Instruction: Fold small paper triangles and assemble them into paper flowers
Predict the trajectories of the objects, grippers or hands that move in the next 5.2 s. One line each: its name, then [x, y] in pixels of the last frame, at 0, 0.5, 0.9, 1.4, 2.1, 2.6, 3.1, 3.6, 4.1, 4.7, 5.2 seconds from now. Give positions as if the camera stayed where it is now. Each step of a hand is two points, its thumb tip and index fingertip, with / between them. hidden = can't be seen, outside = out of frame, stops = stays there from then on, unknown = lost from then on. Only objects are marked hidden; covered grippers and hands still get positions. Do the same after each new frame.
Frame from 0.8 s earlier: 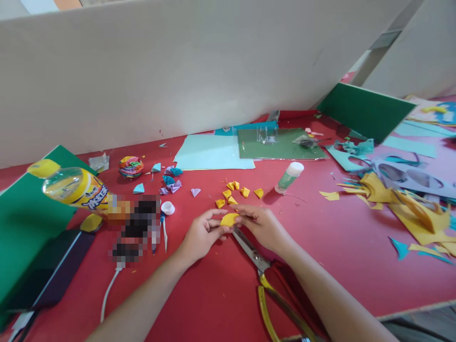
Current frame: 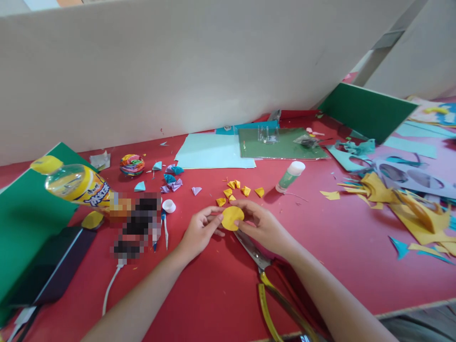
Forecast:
left hand: [225, 215]/[227, 210] [224, 215]/[226, 210] [228, 218]/[227, 214] [230, 222]/[227, 213] [230, 221]/[227, 215] [229, 221]/[229, 222] [225, 216]/[229, 222] [236, 233]/[232, 216] [235, 230]/[233, 216] [231, 221]/[232, 214] [226, 216]/[222, 212]
right hand: [236, 219]/[231, 203] [237, 222]/[227, 220] [235, 220]/[228, 216] [235, 220]/[229, 210] [238, 222]/[229, 212] [235, 220]/[230, 221] [239, 213]/[232, 211] stops

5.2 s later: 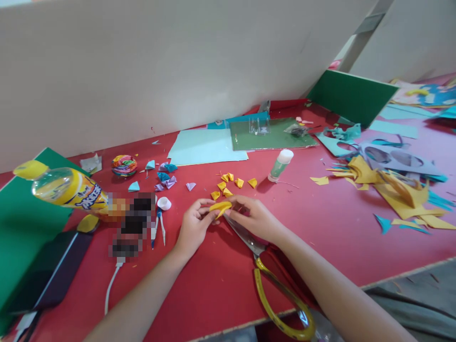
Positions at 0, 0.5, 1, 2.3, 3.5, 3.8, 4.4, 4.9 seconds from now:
yellow paper circle: [221, 207] [223, 210] [222, 210] [220, 215] [225, 222] [218, 214] stops
left hand: [219, 209]/[215, 205] [216, 210]/[211, 209] [218, 213]/[220, 206] [217, 211]/[218, 206] [224, 217]/[226, 214] [221, 211]/[220, 210] [220, 211]/[220, 211] [224, 214]/[225, 217]
right hand: [229, 210]/[223, 204] [230, 208]/[236, 217] [228, 213]/[231, 217] [228, 214]/[229, 218] [229, 212]/[229, 220] [227, 210]/[227, 219] [225, 213]/[223, 218] [227, 215]/[228, 222]

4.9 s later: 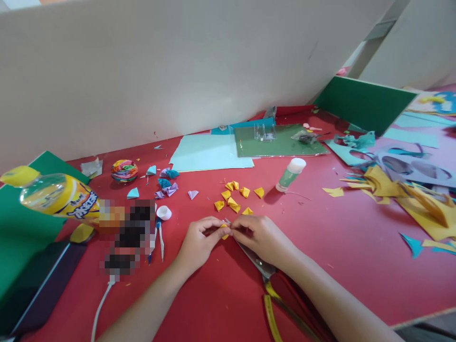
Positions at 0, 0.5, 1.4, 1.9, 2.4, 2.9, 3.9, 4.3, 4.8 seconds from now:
yellow paper circle: [224, 231] [224, 234] [227, 235] [226, 224] [227, 229] [226, 225] [225, 223] [225, 223] [214, 224]
scissors with red and yellow handles: [269, 276] [269, 276] [269, 276] [269, 276] [269, 276] [269, 276] [269, 276] [269, 276] [289, 330]
left hand: [230, 229]/[231, 231] [225, 224]/[230, 227] [226, 226]/[227, 223] [223, 224]/[222, 219] [225, 227]/[226, 223] [219, 223]/[224, 214] [220, 226]/[220, 222] [224, 231]/[226, 224] [219, 227]/[217, 225]
right hand: [233, 229]/[234, 236] [231, 228]/[234, 238] [231, 226]/[234, 239] [232, 223]/[231, 226] [232, 224]/[231, 229] [230, 228]/[236, 222] [254, 252]/[255, 243] [187, 307]/[185, 304] [189, 286]/[180, 269]

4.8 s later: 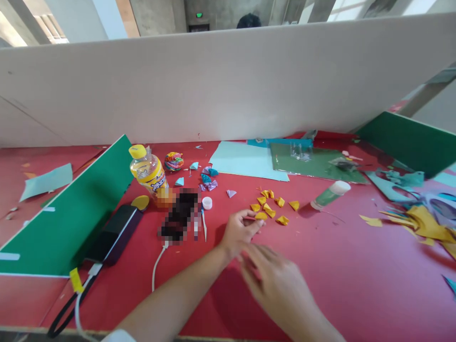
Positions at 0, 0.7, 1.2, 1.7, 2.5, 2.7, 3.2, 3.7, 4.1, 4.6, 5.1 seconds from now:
yellow paper circle: [261, 217] [272, 211] [276, 215] [277, 215] [285, 233] [287, 232] [287, 232] [285, 232] [287, 230] [290, 230] [286, 234]
scissors with red and yellow handles: [317, 326] outside outside outside [285, 224] [286, 221] [286, 220] [285, 220] [286, 218] [293, 224] [286, 223]
left hand: [266, 219]/[262, 218] [277, 218]/[272, 214] [279, 222]/[276, 218] [275, 224]/[277, 219] [294, 245]/[290, 242] [295, 244]/[289, 240] [294, 243]/[290, 242] [293, 243]/[288, 240] [294, 242]/[290, 238] [296, 242]/[297, 239] [294, 244]/[288, 239]
right hand: [244, 256]/[235, 243] outside outside outside outside outside outside outside outside unknown

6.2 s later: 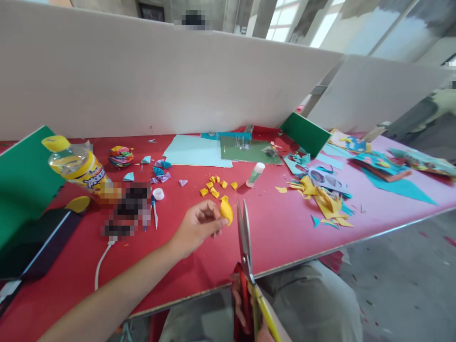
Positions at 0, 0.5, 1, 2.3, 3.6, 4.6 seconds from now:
yellow paper circle: [226, 210] [230, 226] [236, 252] [233, 257] [234, 262] [229, 245]
scissors with red and yellow handles: hidden hidden [266, 263] [282, 252] [284, 252] [243, 278]
left hand: [227, 219]/[219, 216] [230, 240]/[235, 232] [240, 264]/[221, 258] [235, 269]/[231, 246] [235, 250]/[234, 255] [231, 252]/[224, 247]

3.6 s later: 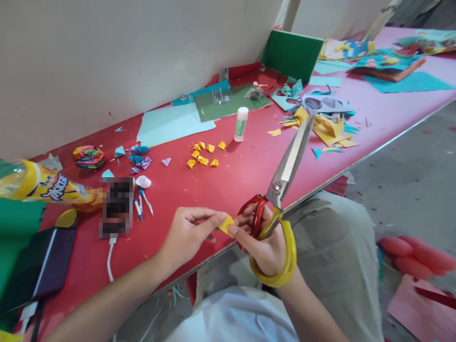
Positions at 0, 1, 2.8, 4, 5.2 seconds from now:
yellow paper circle: [227, 225] [213, 212] hidden [201, 200] [200, 189]
scissors with red and yellow handles: [274, 199] [236, 240] [249, 167] stops
left hand: [225, 214]/[227, 218] [216, 218]/[209, 215] [194, 186]/[197, 190] [196, 197]/[199, 199] [199, 188]/[200, 191]
right hand: [230, 225]/[245, 214] [224, 261]/[222, 251] [190, 193]/[180, 186] [206, 194]/[201, 197] [204, 185]/[205, 190]

